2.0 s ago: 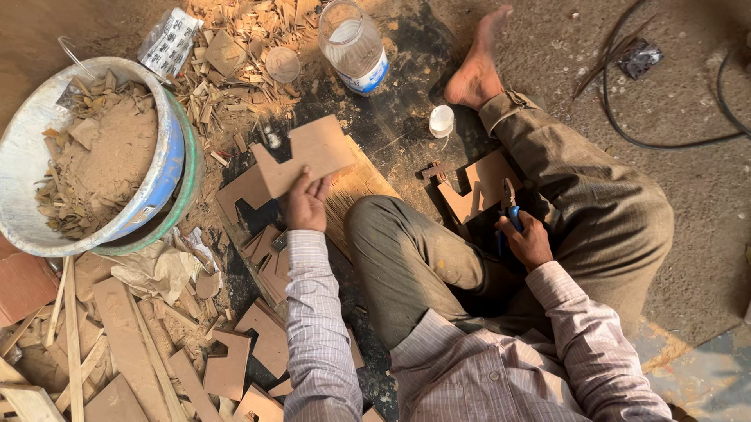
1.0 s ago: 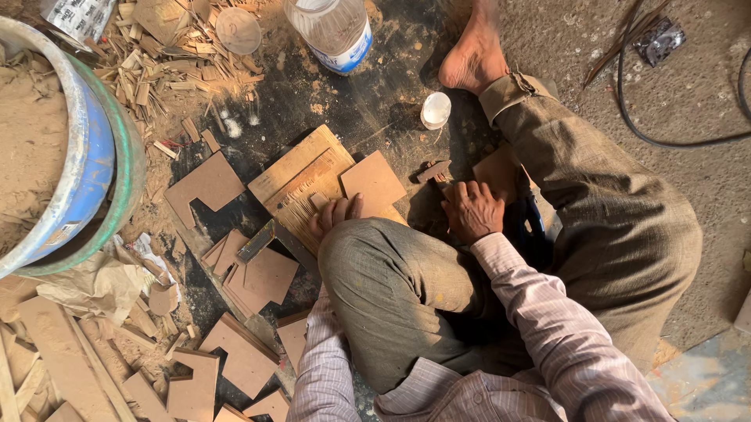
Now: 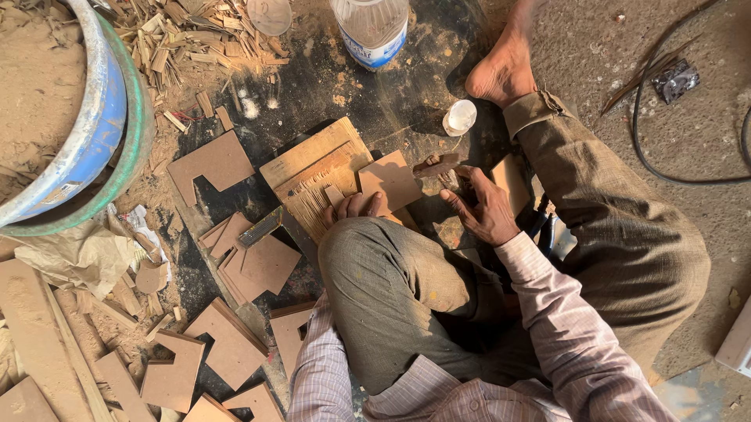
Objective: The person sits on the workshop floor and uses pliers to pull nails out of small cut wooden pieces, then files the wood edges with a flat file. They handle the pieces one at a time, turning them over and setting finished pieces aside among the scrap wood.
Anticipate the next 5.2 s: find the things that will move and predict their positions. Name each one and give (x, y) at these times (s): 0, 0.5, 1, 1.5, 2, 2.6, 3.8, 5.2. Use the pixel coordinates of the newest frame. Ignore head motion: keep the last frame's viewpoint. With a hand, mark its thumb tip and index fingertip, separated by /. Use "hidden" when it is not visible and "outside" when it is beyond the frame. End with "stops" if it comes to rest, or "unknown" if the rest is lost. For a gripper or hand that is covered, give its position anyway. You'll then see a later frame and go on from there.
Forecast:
small wooden-handled hammer: (451, 185) (489, 151) (426, 191) (423, 197) (437, 194) (431, 192) (423, 187) (497, 193)
left hand: (386, 223)/(378, 194) (386, 219)/(383, 192) (393, 220)/(383, 191) (392, 223)/(382, 192) (393, 222)/(383, 192) (392, 222)/(383, 190) (385, 218)/(381, 190) (389, 209)/(402, 175)
right hand: (442, 193)/(456, 166) (484, 184)/(508, 153) (438, 218)/(449, 190) (435, 225)/(433, 191) (442, 217)/(449, 188) (440, 216)/(441, 184) (438, 216)/(438, 184) (477, 227)/(499, 193)

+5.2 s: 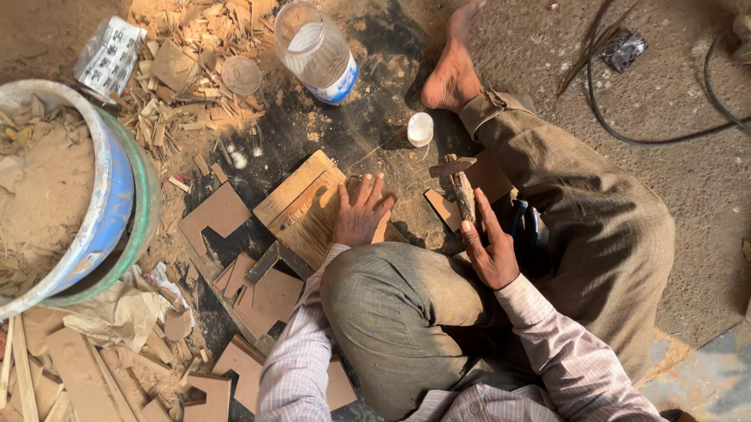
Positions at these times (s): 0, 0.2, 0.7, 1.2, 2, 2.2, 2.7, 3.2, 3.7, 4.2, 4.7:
small wooden-handled hammer: (461, 191) (459, 193) (452, 192) (425, 201) (417, 204) (410, 203) (423, 204) (409, 209) (426, 202) (412, 201) (409, 203)
left hand: (388, 226)/(393, 191) (368, 222)/(394, 208) (368, 223)/(330, 177) (385, 245)/(341, 198) (379, 236)/(362, 199) (377, 235)/(363, 200) (375, 233)/(362, 198) (378, 246)/(363, 207) stops
right hand: (465, 227)/(480, 190) (460, 226)/(476, 190) (455, 227)/(470, 192) (431, 230)/(441, 192) (432, 234)/(424, 201) (427, 229)/(419, 200) (435, 232)/(431, 204) (432, 235)/(419, 207) (437, 228)/(432, 197) (430, 229)/(421, 200) (431, 233)/(419, 204)

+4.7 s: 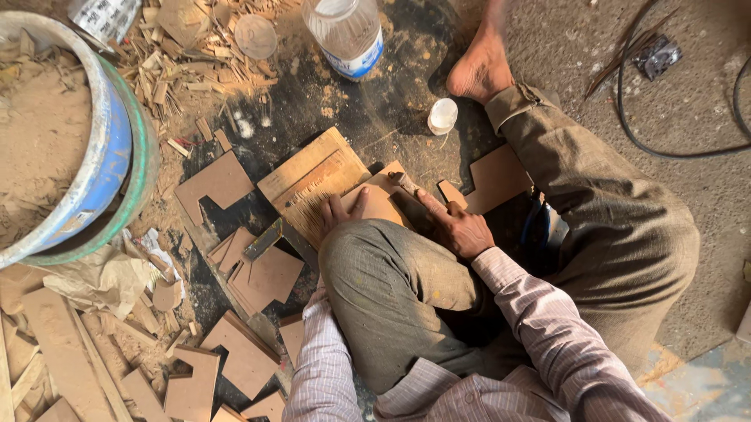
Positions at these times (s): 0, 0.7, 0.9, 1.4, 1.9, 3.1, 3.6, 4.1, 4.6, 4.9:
notched brown wooden board piece: (375, 197) (378, 198) (376, 197) (375, 196) (374, 194) (336, 262) (364, 219) (397, 210) (412, 218) (411, 217)
blue-handled pliers: (537, 204) (537, 204) (537, 204) (537, 204) (537, 204) hidden (501, 230) (482, 311) (473, 304) (498, 312)
small wooden-handled hammer: (415, 192) (428, 189) (419, 185) (415, 185) (418, 184) (459, 210) stops
left hand: (376, 227)/(366, 191) (377, 223)/(368, 188) (374, 222)/(368, 188) (378, 214)/(370, 181) (379, 209)/(372, 178) (328, 309)/(342, 259) (372, 248)/(362, 229) (397, 238)/(385, 205) (408, 246)/(401, 214) (406, 243)/(398, 211)
right hand: (434, 224)/(426, 194) (436, 218)/(434, 186) (436, 219)/(433, 187) (437, 223)/(429, 189) (438, 223)/(430, 185) (496, 189)/(528, 159) (486, 195)/(483, 188) (469, 296)/(452, 288) (461, 288)/(446, 281) (504, 301)/(472, 299)

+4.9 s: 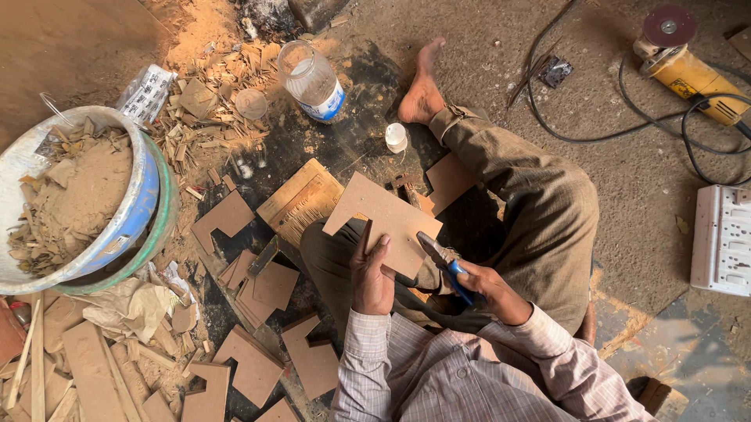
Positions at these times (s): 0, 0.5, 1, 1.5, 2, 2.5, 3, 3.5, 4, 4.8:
notched brown wooden board piece: (386, 220) (396, 222) (404, 226) (407, 233) (404, 243) (412, 247) (406, 249) stops
blue-handled pliers: (445, 261) (431, 269) (434, 265) (436, 272) (430, 285) (433, 292) (431, 290) (432, 294) (434, 290) (431, 297)
left hand: (383, 241)/(376, 219) (395, 242)/(390, 220) (402, 246)/(398, 221) (398, 247)/(403, 234) (405, 242)/(400, 253) (414, 245)/(409, 253) (403, 246)/(402, 256) (407, 248)/(399, 262) (408, 250)/(405, 257) (410, 248)/(406, 256)
right hand: (472, 277)/(447, 282) (441, 281)/(437, 271) (444, 276)/(436, 278) (441, 280)/(437, 296) (432, 294)/(425, 314) (431, 306)/(432, 325) (438, 303)/(425, 316) (432, 316)/(437, 327) (444, 326)/(445, 326) (442, 306)/(432, 325)

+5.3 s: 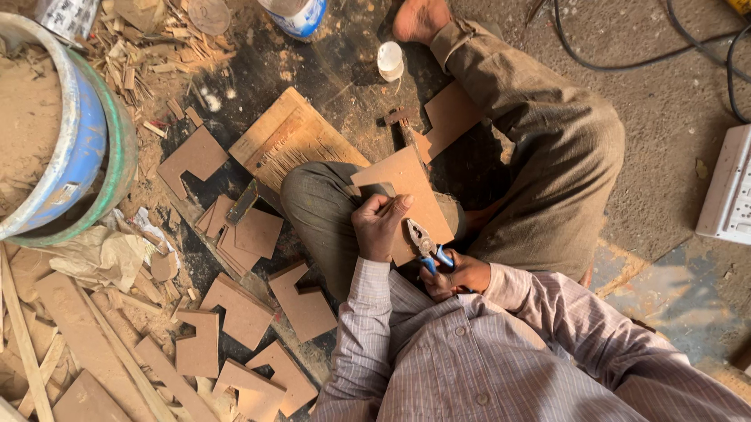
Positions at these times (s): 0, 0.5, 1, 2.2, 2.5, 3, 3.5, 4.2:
notched brown wooden board piece: (405, 197) (406, 192) (398, 192) (391, 213) (388, 226) (389, 241) (388, 247) (388, 250)
blue-handled pliers: (426, 249) (425, 240) (424, 239) (461, 222) (452, 236) (431, 240) (428, 246) (424, 252)
left hand: (407, 199)/(401, 209) (402, 192)/(400, 200) (398, 191)/(392, 207) (390, 211)/(386, 210) (381, 224)/(380, 218) (388, 232)/(386, 228) (389, 240)/(384, 239) (400, 261)/(378, 231)
right hand: (439, 280)/(438, 278) (435, 259)/(432, 272) (431, 247)/(423, 264) (465, 240)/(447, 249) (458, 253)/(446, 259) (441, 256)/(431, 264) (439, 259)/(432, 269) (436, 265)/(433, 278)

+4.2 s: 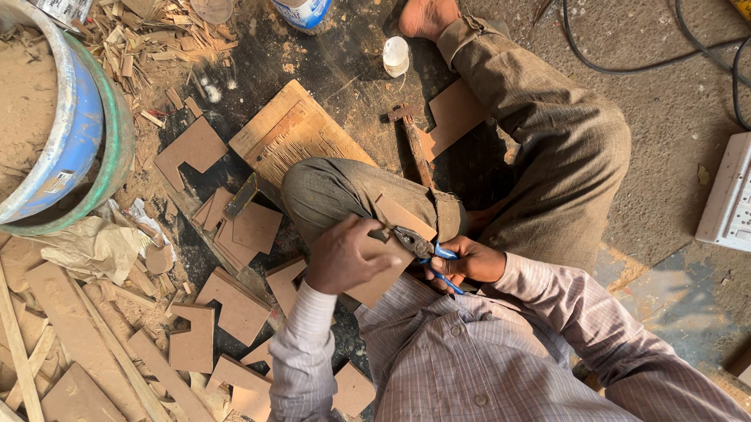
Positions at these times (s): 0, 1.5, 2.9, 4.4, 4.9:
notched brown wooden board piece: (387, 247) (389, 246) (396, 247) (396, 250) (403, 250)
blue-handled pliers: (424, 251) (432, 252) (435, 255) (438, 256) (440, 266)
left hand: (400, 259)/(378, 228) (406, 263)/(386, 242) (409, 258)/(393, 250) (409, 260)/(392, 253) (406, 258)/(399, 251)
right hand: (435, 264)/(432, 277) (442, 263)/(433, 275) (442, 266)/(444, 284) (445, 266)/(450, 283) (444, 280)/(451, 302)

